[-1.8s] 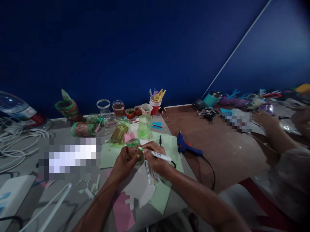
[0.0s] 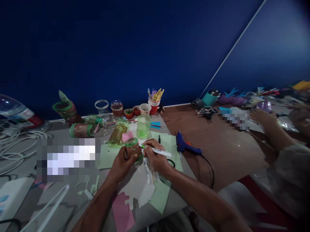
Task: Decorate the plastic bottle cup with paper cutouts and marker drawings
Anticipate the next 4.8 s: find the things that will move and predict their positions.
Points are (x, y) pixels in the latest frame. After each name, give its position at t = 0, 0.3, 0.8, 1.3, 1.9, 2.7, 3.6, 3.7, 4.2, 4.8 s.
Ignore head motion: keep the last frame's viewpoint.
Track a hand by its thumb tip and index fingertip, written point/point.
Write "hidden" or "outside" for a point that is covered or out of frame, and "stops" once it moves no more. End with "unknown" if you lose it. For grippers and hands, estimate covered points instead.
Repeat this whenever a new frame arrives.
white marker with green collar: (156, 151) (157, 150) (155, 152) (156, 150) (155, 153) (155, 153) (157, 151) (160, 150) (156, 157) (153, 157)
right hand: (146, 146)/(143, 147) (146, 145)/(144, 147) (145, 148)/(142, 149) (146, 145)/(144, 147) (145, 150)/(142, 151) (144, 150)/(141, 152) (146, 148)/(144, 150) (148, 147)/(145, 148) (145, 153)/(142, 152) (143, 153)/(140, 153)

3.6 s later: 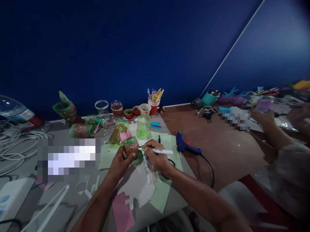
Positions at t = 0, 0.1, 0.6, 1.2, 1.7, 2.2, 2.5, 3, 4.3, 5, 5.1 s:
white marker with green collar: (156, 151) (159, 150) (156, 157) (153, 157) (152, 159) (151, 159) (152, 158) (153, 157) (154, 155) stops
right hand: (146, 148)/(144, 149) (147, 146)/(145, 147) (145, 153)/(142, 152) (143, 153)/(140, 153) (141, 156)/(138, 156) (141, 155)/(138, 155) (142, 154)/(139, 154) (143, 152)/(140, 152) (144, 151)/(141, 151) stops

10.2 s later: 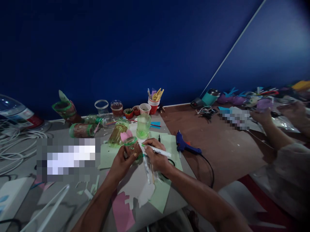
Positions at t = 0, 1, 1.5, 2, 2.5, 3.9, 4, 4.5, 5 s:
white and green marker cap: hidden hidden hidden hidden hidden (119, 148) (121, 148) (122, 149) (124, 153)
left hand: (136, 152)/(133, 149) (136, 152)/(133, 149) (136, 152)/(133, 150) (136, 152)/(133, 148) (136, 153)/(131, 147) (118, 148)/(113, 143) (118, 149)/(115, 145) (118, 149)/(118, 149) (123, 151)/(121, 147)
right hand: (146, 146)/(143, 146) (146, 147)/(143, 146) (146, 146)/(143, 147) (148, 145)/(145, 143) (148, 145)/(146, 139) (148, 147)/(145, 142) (148, 150)/(142, 147) stops

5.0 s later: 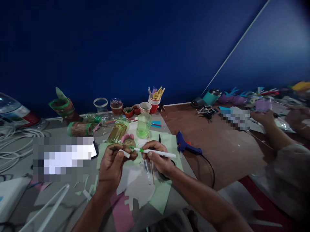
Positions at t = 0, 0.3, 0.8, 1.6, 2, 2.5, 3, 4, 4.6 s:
white marker with green collar: (156, 153) (157, 151) (157, 152) (153, 152) (152, 153) (153, 154) (161, 140) stops
white and green marker cap: (124, 153) (130, 151) (126, 153) (130, 158) (130, 159) (132, 161) (142, 135) stops
left hand: (123, 151)/(121, 148) (129, 154)/(127, 150) (128, 154)/(127, 150) (133, 159)/(134, 155) (133, 159)/(134, 156) (135, 161)/(137, 162) (130, 151)/(115, 135) (133, 153)/(118, 136) (134, 149)/(120, 134)
right hand: (149, 153)/(143, 149) (150, 151)/(144, 148) (150, 152)/(145, 149) (145, 152)/(142, 153) (144, 155)/(140, 155) (143, 155)/(140, 158) (157, 139)/(151, 136) (154, 141)/(148, 139) (155, 140)/(150, 137)

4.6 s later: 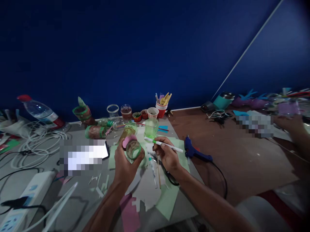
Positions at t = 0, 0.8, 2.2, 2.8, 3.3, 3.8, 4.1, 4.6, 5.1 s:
green and brown bottle cup with pink paper petals: (133, 150) (89, 122) hidden (76, 103) stops
white marker with green collar: (167, 146) (166, 146) (160, 146) (162, 148) stops
white and green marker cap: (149, 139) (147, 140) (143, 143) (143, 143) (142, 145) stops
light green paper sheet with paint specks: (112, 158) (112, 158) (112, 158) (112, 158) (112, 158) (112, 158) (112, 158) (128, 155) (127, 148)
left hand: (141, 151)/(129, 137) (103, 124)/(91, 120) unknown
right hand: (161, 144)/(157, 141) (160, 144)/(155, 142) (156, 146)/(151, 144) (156, 148)/(150, 145) (154, 150)/(149, 147) stops

